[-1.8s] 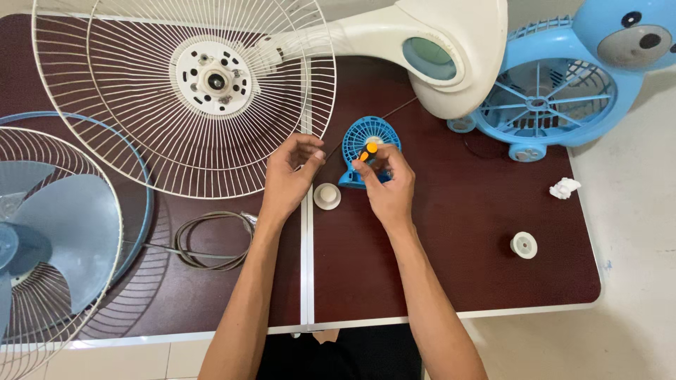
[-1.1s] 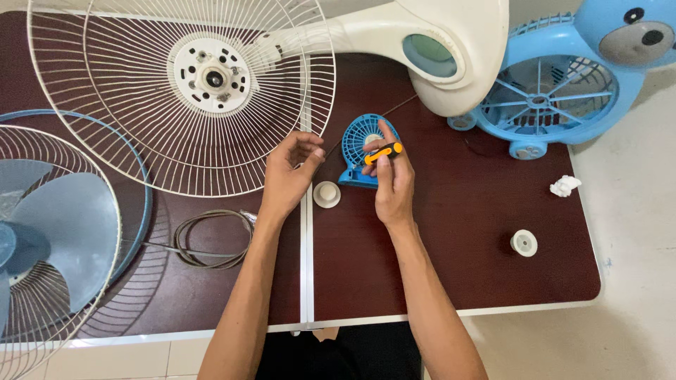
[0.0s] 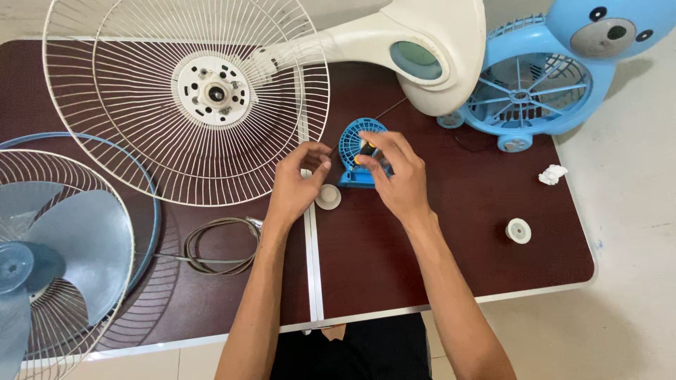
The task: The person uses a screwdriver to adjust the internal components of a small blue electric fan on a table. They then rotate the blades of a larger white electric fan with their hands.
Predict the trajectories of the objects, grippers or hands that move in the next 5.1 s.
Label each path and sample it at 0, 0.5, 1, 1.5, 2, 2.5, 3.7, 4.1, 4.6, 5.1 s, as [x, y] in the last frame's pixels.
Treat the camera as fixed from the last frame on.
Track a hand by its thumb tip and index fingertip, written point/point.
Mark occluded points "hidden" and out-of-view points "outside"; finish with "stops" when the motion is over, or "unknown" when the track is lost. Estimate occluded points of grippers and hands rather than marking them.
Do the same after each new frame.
right hand: [359, 158]/[363, 134] [355, 156]/[364, 141] [359, 153]/[367, 118] [353, 155]/[369, 139] [359, 153]/[356, 131] [350, 156]/[364, 141] [365, 153]/[364, 118] [359, 157]/[361, 123] [358, 153]/[372, 146] [369, 155]/[357, 131]

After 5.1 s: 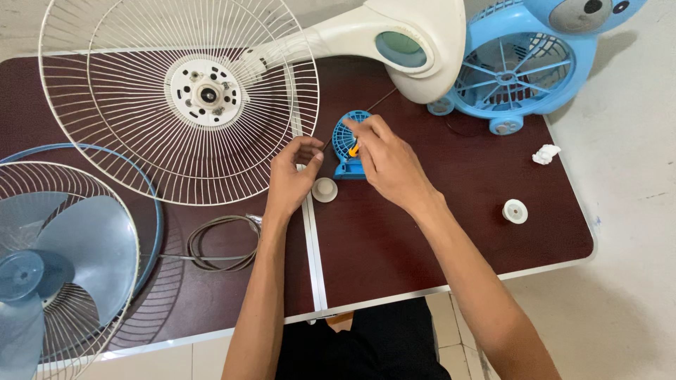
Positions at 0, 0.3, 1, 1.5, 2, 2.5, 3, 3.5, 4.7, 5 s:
right hand: [361, 146]/[348, 123] [342, 151]/[353, 142] [352, 143]/[361, 135] [345, 144]/[355, 128] [343, 148]/[367, 144] [348, 141]/[373, 145] [356, 148]/[352, 120] [344, 145]/[353, 124] [338, 146]/[363, 137] [344, 146]/[352, 131]

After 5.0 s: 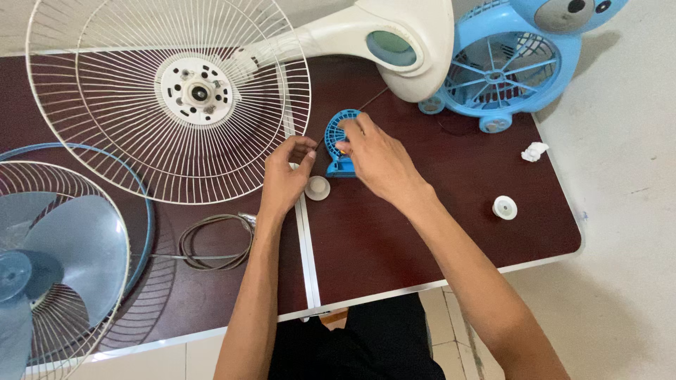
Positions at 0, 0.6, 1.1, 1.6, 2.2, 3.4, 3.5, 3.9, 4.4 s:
right hand: [338, 143]/[346, 128] [329, 150]/[354, 141] [334, 145]/[345, 138] [330, 142]/[350, 136] [328, 141]/[353, 135] [335, 143]/[344, 133] [334, 145]/[343, 137] [336, 142]/[348, 135] [339, 149]/[346, 127]

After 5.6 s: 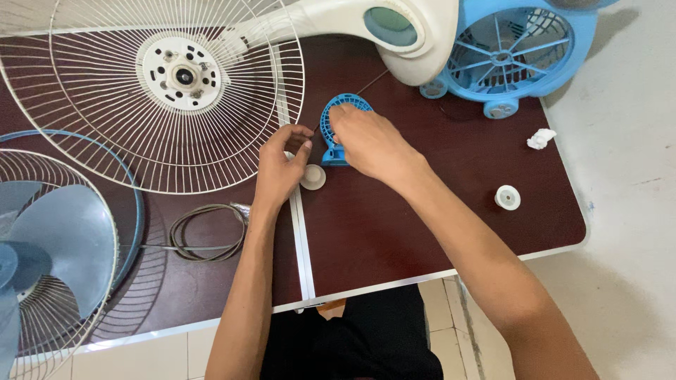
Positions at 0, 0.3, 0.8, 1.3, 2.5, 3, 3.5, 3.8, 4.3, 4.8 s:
orange and black screwdriver: hidden [339, 128] [348, 128] [378, 135] [356, 135] [342, 132] [343, 132] [339, 132] [344, 129] [393, 143]
small blue portable fan: [344, 129] [339, 145] [340, 142] [346, 145] [346, 139] [347, 138] [345, 139] [348, 139] [354, 145] [356, 144]
left hand: [309, 144]/[310, 132] [308, 144]/[308, 133] [308, 157]/[319, 138] [323, 162]/[324, 132] [329, 170]/[322, 129] [329, 170]/[320, 127] [328, 167]/[319, 125] [328, 167]/[319, 125] [328, 169]/[321, 128] [336, 176]/[332, 134]
right hand: [340, 134]/[343, 127] [335, 132]/[354, 131] [345, 134]/[364, 132] [369, 141]/[373, 127] [346, 143]/[352, 133] [330, 139]/[347, 133] [327, 138]/[339, 127] [329, 133]/[331, 127] [326, 125]/[341, 125] [402, 127]/[391, 133]

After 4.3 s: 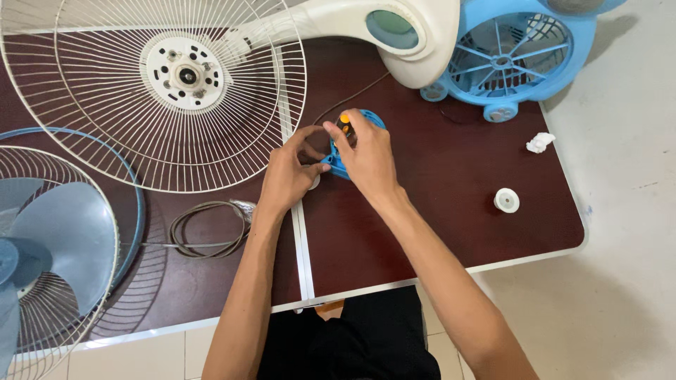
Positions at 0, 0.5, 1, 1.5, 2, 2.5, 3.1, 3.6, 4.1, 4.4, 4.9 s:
orange and black screwdriver: [344, 129] [393, 144] [409, 167] [406, 183] [402, 187] [396, 174] [387, 187] [396, 188] [405, 188] [397, 191] [406, 184]
small blue portable fan: [354, 145] [356, 145] [363, 151] [365, 149] [357, 140] [360, 130] [353, 139] [342, 149] [346, 163] [348, 163] [363, 151]
left hand: [327, 169]/[322, 128] [335, 176]/[333, 134] [323, 157]/[325, 133] [347, 182]/[357, 161] [340, 170]/[339, 161] [338, 171]/[341, 164] [334, 163]/[328, 127] [326, 158]/[301, 132] [320, 156]/[315, 130] [325, 153]/[319, 131] [352, 182]/[333, 131]
right hand: [327, 125]/[341, 125] [402, 128]/[391, 134] [438, 155]/[417, 154] [430, 155]/[409, 157] [418, 154]/[398, 151] [380, 166]/[380, 148] [362, 178]/[376, 147] [360, 188]/[356, 166] [375, 174]/[384, 153] [364, 189]/[376, 172] [377, 175]/[391, 166]

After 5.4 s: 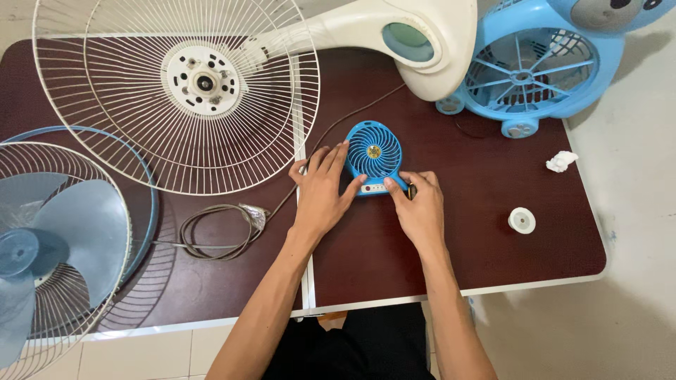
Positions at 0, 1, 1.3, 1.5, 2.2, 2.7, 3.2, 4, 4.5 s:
orange and black screwdriver: [411, 191] [384, 200] [374, 203] [368, 205] [152, 242] hidden hidden hidden hidden
small blue portable fan: [374, 158] [386, 153] [394, 154] [385, 152] stops
translucent blue three-blade fan propeller: [18, 252] [18, 252] [18, 252] [18, 252] [18, 252] [12, 253] [29, 249] [53, 197] [215, 134]
left hand: [363, 178]/[344, 141] [295, 152]/[311, 145] [277, 175]/[283, 166] [247, 199]/[251, 190] [30, 278]/[5, 262] [18, 284]/outside [27, 275]/outside [49, 236]/outside [201, 168]/[170, 119]
right hand: [386, 180]/[399, 177] [369, 192]/[383, 169] [374, 180]/[397, 157] [344, 195]/[349, 178] [121, 249]/[105, 227] [29, 262]/[2, 233] [49, 265]/[15, 226] [81, 228]/[38, 174] [224, 170]/[226, 113]

